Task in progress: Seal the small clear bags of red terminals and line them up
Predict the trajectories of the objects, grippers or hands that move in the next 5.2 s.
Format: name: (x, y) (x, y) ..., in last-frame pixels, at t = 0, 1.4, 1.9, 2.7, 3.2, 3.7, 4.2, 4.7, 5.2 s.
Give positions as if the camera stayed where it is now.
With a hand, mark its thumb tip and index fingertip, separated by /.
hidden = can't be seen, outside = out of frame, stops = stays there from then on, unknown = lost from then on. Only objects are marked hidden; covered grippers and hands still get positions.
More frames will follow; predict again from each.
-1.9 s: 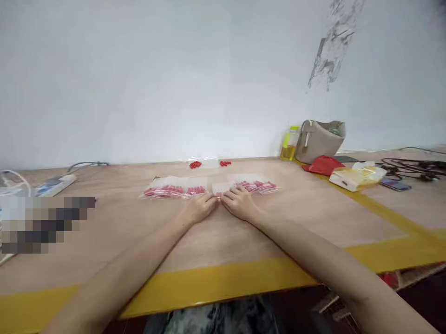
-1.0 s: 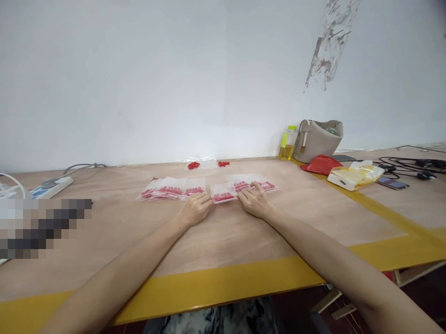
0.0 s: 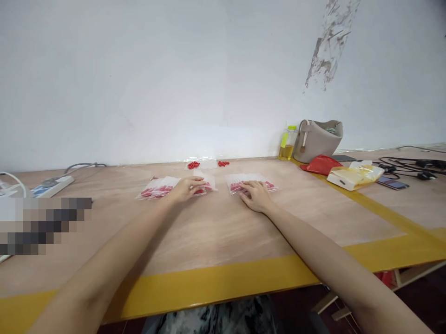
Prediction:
clear bag of red terminals: (239, 185) (228, 191) (229, 191) (233, 190) (232, 195) (218, 185) (215, 183) stops
clear bag of red terminals: (253, 181) (253, 181) (253, 181) (253, 181) (253, 181) (249, 184) (240, 191) stops
left hand: (203, 186)/(208, 183) (220, 198)/(220, 201) (225, 201)/(227, 202) (223, 200)/(224, 201) (227, 202)/(230, 198) (213, 179)/(220, 180) (233, 206)/(237, 200) (233, 200)/(234, 200) (233, 202)/(233, 203)
right hand: (242, 193)/(239, 186) (237, 204)/(236, 198) (230, 201)/(230, 202) (249, 192)/(250, 196) (244, 202)/(247, 200) (250, 193)/(245, 187) (245, 206)/(235, 196) (248, 200)/(247, 200) (251, 202)/(250, 201)

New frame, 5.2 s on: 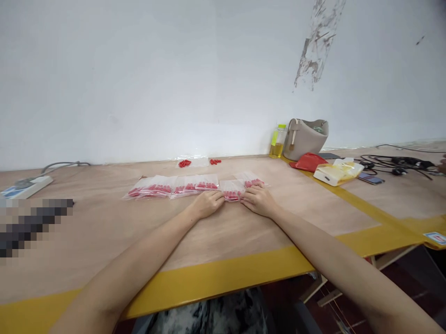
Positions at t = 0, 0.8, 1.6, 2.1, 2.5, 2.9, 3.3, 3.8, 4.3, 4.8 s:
clear bag of red terminals: (232, 190) (233, 189) (233, 189) (233, 190) (236, 188) (235, 189) (232, 186) (225, 179) stops
clear bag of red terminals: (251, 180) (251, 180) (251, 180) (251, 180) (251, 180) (251, 180) (251, 180) (251, 180) (253, 187) (246, 194)
left hand: (223, 200)/(225, 201) (223, 199)/(224, 200) (232, 199)/(232, 201) (224, 197)/(224, 198) (220, 194)/(221, 196) (225, 200)/(227, 193) (211, 193)/(211, 182) (217, 190)/(217, 179) (227, 197)/(229, 187) (237, 209)/(242, 201)
right hand: (241, 199)/(241, 198) (245, 194)/(244, 196) (237, 198)/(235, 199) (243, 196)/(241, 197) (246, 191)/(247, 193) (247, 200)/(245, 195) (237, 196)/(232, 192) (235, 186)/(228, 179) (253, 198)/(251, 191) (253, 207)/(242, 192)

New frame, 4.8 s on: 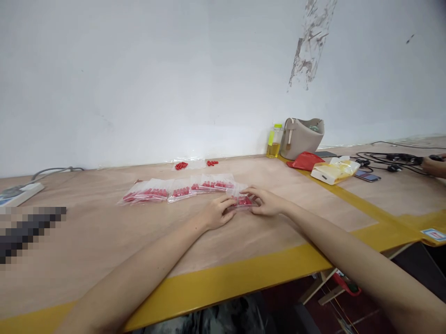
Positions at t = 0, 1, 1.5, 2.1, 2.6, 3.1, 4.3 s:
left hand: (235, 212)/(240, 204) (237, 205)/(238, 205) (237, 206)/(240, 205) (238, 205)/(242, 204) (231, 199)/(233, 199) (242, 201)/(242, 198) (247, 200)/(243, 202)
right hand: (251, 209)/(240, 194) (245, 206)/(244, 203) (241, 205)/(241, 207) (243, 204)/(242, 205) (255, 198)/(255, 200) (258, 198)/(258, 200) (253, 198)/(251, 200)

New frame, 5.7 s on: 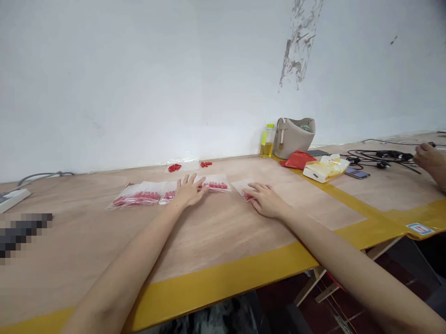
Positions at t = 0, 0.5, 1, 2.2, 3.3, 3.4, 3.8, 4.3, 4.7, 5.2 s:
clear bag of red terminals: (197, 185) (213, 182) stops
clear bag of red terminals: (207, 183) (226, 182) stops
clear bag of red terminals: (218, 183) (236, 182) stops
clear bag of red terminals: (246, 190) (249, 182) (248, 180) (245, 183) stops
clear bag of red terminals: (171, 192) (171, 192) (173, 187) (184, 188) stops
clear bag of red terminals: (149, 192) (149, 192) (149, 192) (160, 186) (197, 203) (198, 203) (196, 204) (196, 208) stops
left hand: (208, 186)/(205, 178) (231, 191)/(227, 181) (181, 197)/(183, 191) (159, 183)/(160, 186) (192, 219)/(196, 212) (193, 220)/(196, 212) (190, 217)/(194, 208) (186, 221)/(188, 223) stops
right hand: (253, 199)/(243, 190) (246, 181)/(241, 178) (234, 190)/(235, 181) (230, 189)/(230, 182) (212, 206)/(211, 210) (215, 205)/(215, 208) (214, 205)/(214, 208) (215, 215)/(217, 216) (215, 215)/(218, 217) (209, 217)/(212, 217)

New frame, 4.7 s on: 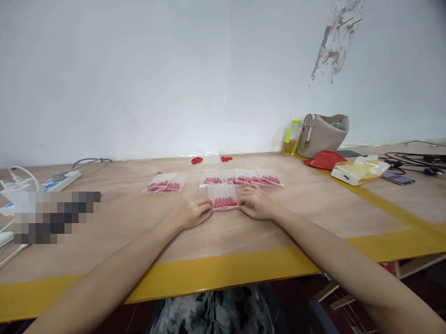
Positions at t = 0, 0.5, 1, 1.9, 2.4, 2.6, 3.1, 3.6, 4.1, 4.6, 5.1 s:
clear bag of red terminals: (224, 198) (222, 198) (223, 197) (223, 194) (216, 201) (212, 190) (223, 174) stops
clear bag of red terminals: (157, 184) (157, 184) (157, 184) (157, 184) (157, 184) (157, 184) (157, 184) (164, 183) (147, 173) (219, 186) (225, 200)
left hand: (212, 210)/(213, 212) (212, 210)/(213, 211) (216, 209)/(218, 207) (211, 203)/(211, 206) (214, 200)/(211, 194) (209, 191)/(208, 182) (217, 174)/(216, 168) (168, 186)/(165, 179) (138, 171)/(149, 170) (220, 193)/(226, 186) (232, 215)/(227, 200)
right hand: (240, 206)/(242, 209) (234, 207)/(237, 208) (231, 206)/(234, 208) (233, 200)/(237, 203) (231, 211)/(232, 213) (231, 211)/(229, 207) (238, 203)/(238, 203) (238, 202)/(237, 203) (239, 201)/(238, 202) (239, 199)/(236, 191) (234, 209)/(231, 210)

